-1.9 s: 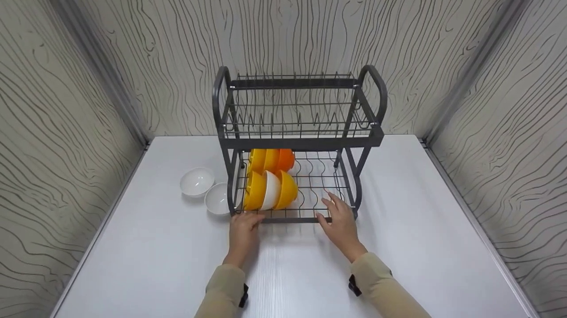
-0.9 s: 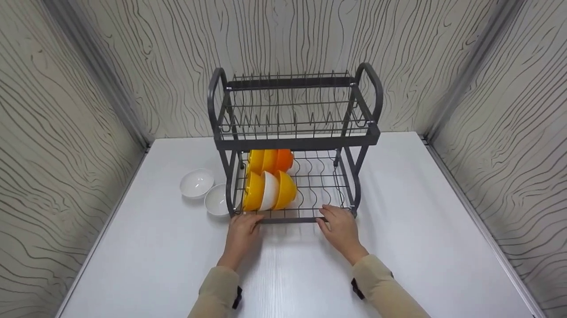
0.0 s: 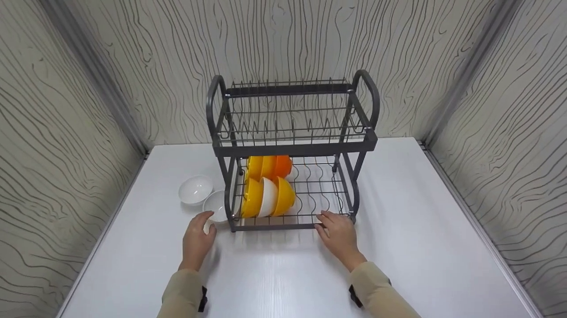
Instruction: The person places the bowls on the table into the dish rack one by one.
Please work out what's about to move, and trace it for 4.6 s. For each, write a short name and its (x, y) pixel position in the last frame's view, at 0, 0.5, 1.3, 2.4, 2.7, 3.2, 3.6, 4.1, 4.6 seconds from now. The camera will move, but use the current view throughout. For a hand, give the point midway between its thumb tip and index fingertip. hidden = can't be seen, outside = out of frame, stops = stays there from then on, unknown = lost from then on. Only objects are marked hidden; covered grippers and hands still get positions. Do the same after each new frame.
small white bowl: (217, 206) (217, 206) (214, 206) (204, 204) (206, 204) (211, 207) (222, 207) (242, 208) (267, 214)
left hand: (221, 226) (231, 225) (232, 232) (225, 229) (227, 227) (234, 231) (244, 231) (263, 233) (287, 240)
right hand: (323, 228) (323, 227) (323, 229) (323, 228) (324, 228) (324, 223) (319, 212) (303, 213) (295, 215)

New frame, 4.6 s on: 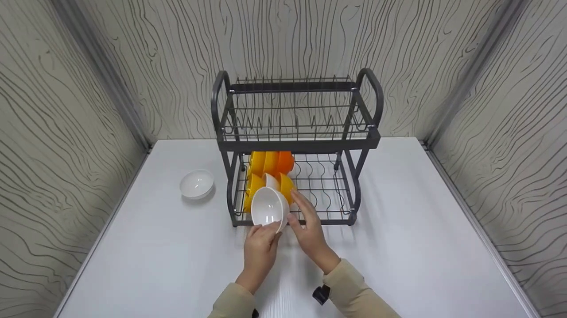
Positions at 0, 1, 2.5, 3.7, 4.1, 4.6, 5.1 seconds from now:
small white bowl: (269, 208) (277, 216) (313, 204) (312, 184) (307, 172) (300, 169) (298, 166)
left hand: (288, 235) (296, 242) (280, 230) (277, 227) stops
right hand: (296, 211) (294, 214) (336, 201) (329, 177) (323, 165) (314, 159) (311, 157)

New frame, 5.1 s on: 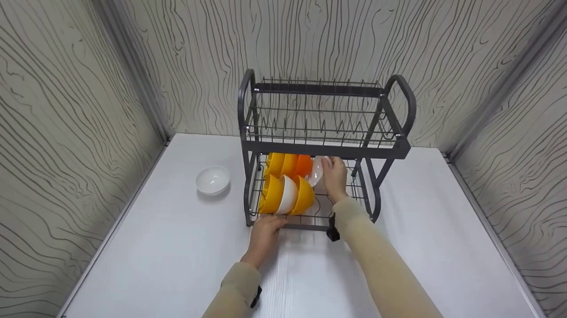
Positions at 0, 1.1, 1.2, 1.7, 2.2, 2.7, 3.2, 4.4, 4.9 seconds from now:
right hand: (331, 161) (319, 161) (320, 161) (320, 162) (319, 162) (319, 164) (325, 170) (335, 202) (334, 222)

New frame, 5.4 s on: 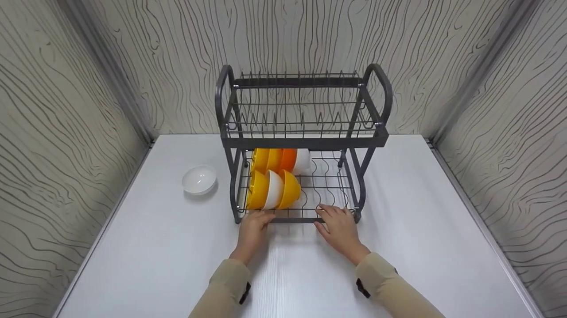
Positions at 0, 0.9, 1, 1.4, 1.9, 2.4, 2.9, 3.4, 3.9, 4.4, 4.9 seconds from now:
small white bowl: (199, 180) (199, 180) (199, 180) (199, 180) (199, 180) (199, 180) (199, 182) (198, 185) (197, 188) (198, 190) (203, 193)
left hand: (278, 225) (264, 230) (251, 227) (223, 216) (217, 206) (214, 202) (214, 200) (213, 206) (211, 207) (210, 208) (214, 212)

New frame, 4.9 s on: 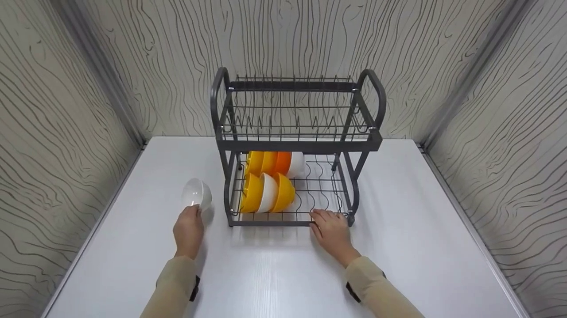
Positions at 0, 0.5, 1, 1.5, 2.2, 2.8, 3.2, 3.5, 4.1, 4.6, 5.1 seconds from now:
small white bowl: (197, 195) (203, 204) (222, 200) (250, 200) (278, 211) (280, 216) (285, 214) (299, 210) (315, 202) (310, 199) (308, 199)
left hand: (207, 215) (214, 227) (231, 228) (259, 230) (290, 244) (299, 247) (303, 245) (292, 243) (280, 232) stops
right hand: (317, 225) (319, 219) (319, 208) (302, 212) (291, 217) (298, 216) (305, 213) (319, 206) (335, 198) (327, 195) (324, 194)

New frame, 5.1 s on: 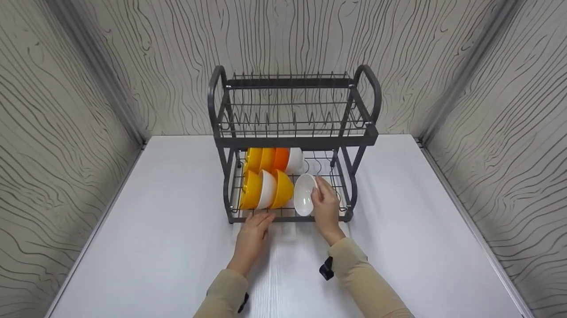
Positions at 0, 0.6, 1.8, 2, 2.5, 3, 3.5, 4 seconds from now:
small white bowl: (307, 194) (303, 191) (296, 189) stops
right hand: (322, 190) (317, 188) (305, 188) stops

